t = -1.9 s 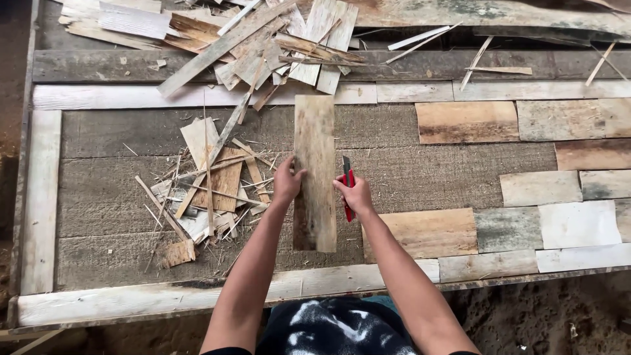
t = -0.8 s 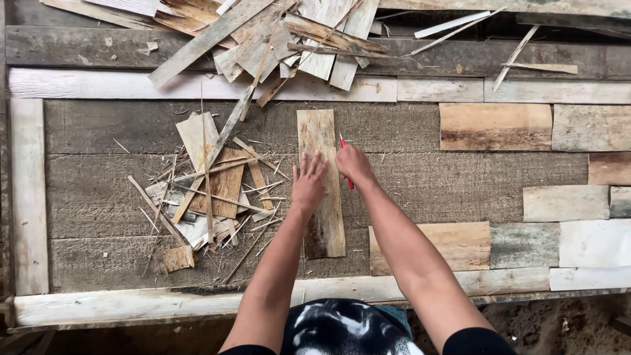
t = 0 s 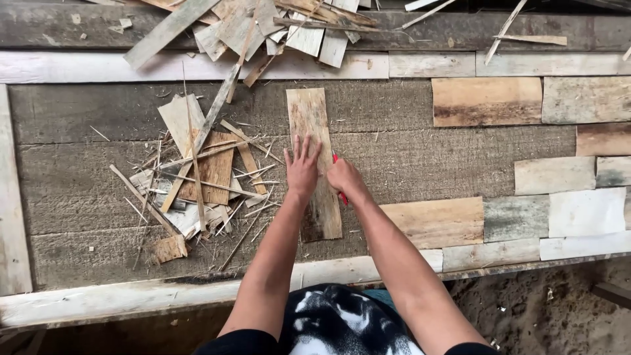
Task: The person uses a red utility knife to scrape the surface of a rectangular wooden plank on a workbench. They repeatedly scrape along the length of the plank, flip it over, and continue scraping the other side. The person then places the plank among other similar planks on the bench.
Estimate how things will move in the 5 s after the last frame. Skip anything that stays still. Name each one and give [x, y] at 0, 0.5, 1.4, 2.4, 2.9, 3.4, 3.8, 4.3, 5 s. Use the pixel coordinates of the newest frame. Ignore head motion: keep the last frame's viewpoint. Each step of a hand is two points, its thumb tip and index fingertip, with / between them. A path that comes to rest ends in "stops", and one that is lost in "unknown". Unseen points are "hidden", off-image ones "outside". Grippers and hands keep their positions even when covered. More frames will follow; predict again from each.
red utility knife: [339, 178] [340, 187] [341, 157] [339, 182] [343, 200] [342, 199] [343, 216] [347, 237] [353, 267]
left hand: [319, 177]/[321, 145] [324, 181]/[326, 152] [324, 187]/[324, 153] [322, 187]/[323, 153] [319, 188]/[323, 158] [328, 202]/[330, 174] stops
right hand: [332, 175]/[334, 183] [331, 181]/[333, 191] [336, 153]/[336, 159] [334, 177]/[335, 184] [338, 192]/[338, 203] [336, 198]/[336, 206] [337, 213]/[337, 217] [342, 234]/[339, 235] [348, 260]/[349, 261]

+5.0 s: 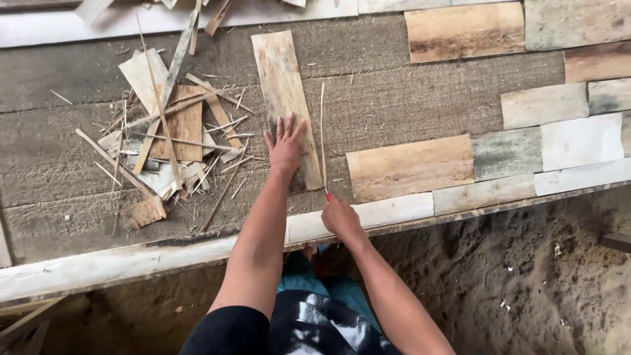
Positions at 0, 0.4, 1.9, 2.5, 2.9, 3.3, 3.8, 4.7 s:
red utility knife: [334, 212] [334, 164] [322, 78] [305, 53] [303, 66] [307, 94] [314, 108] [329, 142]
left hand: [305, 148]/[304, 120] [308, 152]/[297, 114] [290, 94]/[288, 53] [292, 94]/[288, 55] [291, 94]/[287, 56] stops
right hand: [327, 204]/[330, 207] [327, 166]/[334, 165] [316, 64]/[317, 72] [298, 51]/[302, 58] [287, 60]/[295, 72] [294, 91]/[301, 95] [307, 104]/[310, 113] [325, 129]/[326, 137]

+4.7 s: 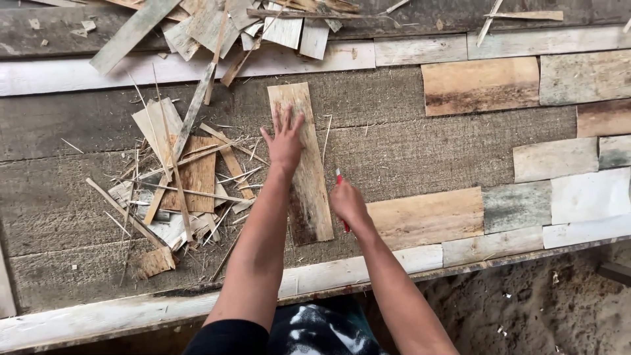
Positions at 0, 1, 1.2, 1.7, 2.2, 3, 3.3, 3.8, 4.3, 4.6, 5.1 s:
red utility knife: [342, 201] [331, 161] [324, 165] [326, 185] [331, 197] [327, 174] [329, 177] [331, 202] [335, 221] [349, 201] [329, 183]
left hand: [303, 148]/[302, 116] [312, 172]/[308, 131] [311, 173]/[308, 132] [310, 173]/[307, 131] [310, 171]/[311, 144] [312, 181]/[310, 149] [312, 181]/[311, 149] [311, 180]/[310, 149] [311, 179]/[310, 149] [310, 183]/[312, 158] [312, 187]/[313, 158]
right hand: [339, 190]/[339, 194] [323, 154]/[326, 158] [316, 162]/[320, 164] [317, 187]/[320, 188] [325, 197]/[327, 199] [319, 167]/[322, 170] [319, 174]/[322, 175] [320, 205]/[322, 201] [328, 212]/[328, 216] [345, 190]/[347, 190] [321, 179]/[323, 181]

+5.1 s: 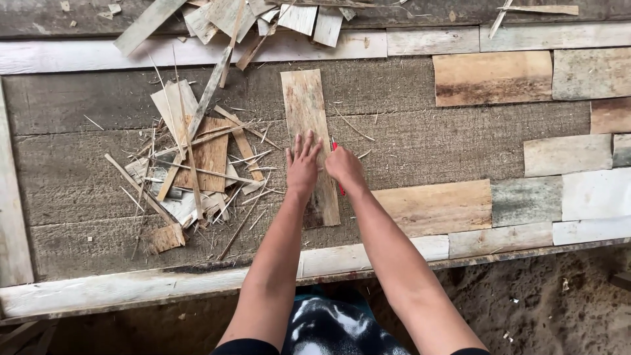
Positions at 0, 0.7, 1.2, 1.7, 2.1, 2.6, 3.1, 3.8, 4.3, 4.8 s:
rectangular wooden plank with dark stain: [310, 148] [309, 149] [310, 148] [311, 148] [310, 147] [308, 149] [307, 155] [352, 150] [434, 137] [434, 144]
red utility knife: [338, 167] [340, 193] [348, 211] [341, 184] [342, 205] [350, 231] [359, 251] [406, 211] [479, 198] [488, 199]
left hand: [321, 171]/[323, 143] [317, 170]/[320, 142] [321, 171]/[322, 141] [319, 171]/[322, 142] [321, 170]/[321, 141] [320, 173]/[313, 140] [312, 193]/[288, 179] [333, 190]/[330, 181] [407, 185]/[404, 177] [410, 184]/[406, 176]
right hand: [330, 162]/[332, 165] [331, 192]/[332, 194] [338, 204]/[338, 208] [334, 174]/[335, 186] [336, 196]/[337, 204] [341, 221]/[341, 233] [351, 238]/[350, 248] [392, 203]/[391, 206] [460, 196]/[460, 191] [474, 192]/[469, 189]

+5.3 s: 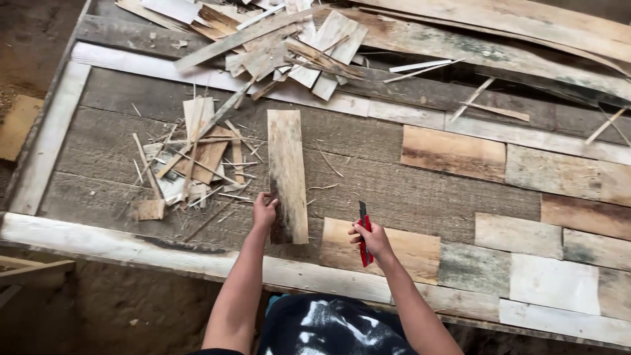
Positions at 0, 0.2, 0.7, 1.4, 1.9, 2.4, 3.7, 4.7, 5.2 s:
red utility knife: [365, 234] [342, 225] [312, 183] [300, 146] [293, 158] [298, 183] [308, 186] [299, 188] [299, 194]
left hand: [276, 198]/[273, 192] [278, 198]/[275, 197] [280, 184]/[284, 160] [283, 185]/[285, 152] [283, 186]/[285, 154] [282, 185]/[285, 153] [288, 203]/[289, 173] stops
right hand: [354, 226]/[352, 225] [332, 217]/[331, 216] [306, 172]/[306, 180] [292, 144]/[296, 151] [283, 157]/[289, 162] [285, 179]/[291, 186] [301, 177]/[305, 187] [285, 177]/[295, 189] [288, 191]/[294, 198]

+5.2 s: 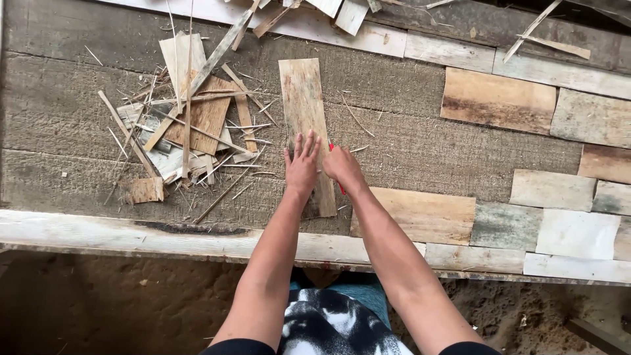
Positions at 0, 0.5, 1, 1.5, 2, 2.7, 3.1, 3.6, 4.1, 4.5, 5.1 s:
rectangular wooden plank with dark stain: [308, 138] [306, 139] [308, 140] [309, 133] [300, 123] stops
red utility knife: [337, 168] [340, 194] [349, 199] [340, 200] [344, 169] [329, 141] [329, 141] [331, 157] [332, 174] [332, 195] [337, 227]
left hand: [319, 174]/[320, 140] [318, 172]/[319, 140] [313, 177]/[300, 153] [298, 171]/[297, 163] [319, 180]/[317, 149] [318, 180]/[313, 144] stops
right hand: [327, 165]/[330, 171] [330, 187]/[332, 191] [340, 186]/[340, 195] [333, 191]/[333, 197] [336, 158]/[336, 163] [325, 132]/[327, 139] [323, 131]/[326, 141] [324, 151]/[326, 162] [325, 168]/[325, 178] [323, 186]/[326, 195] [326, 218]/[328, 225]

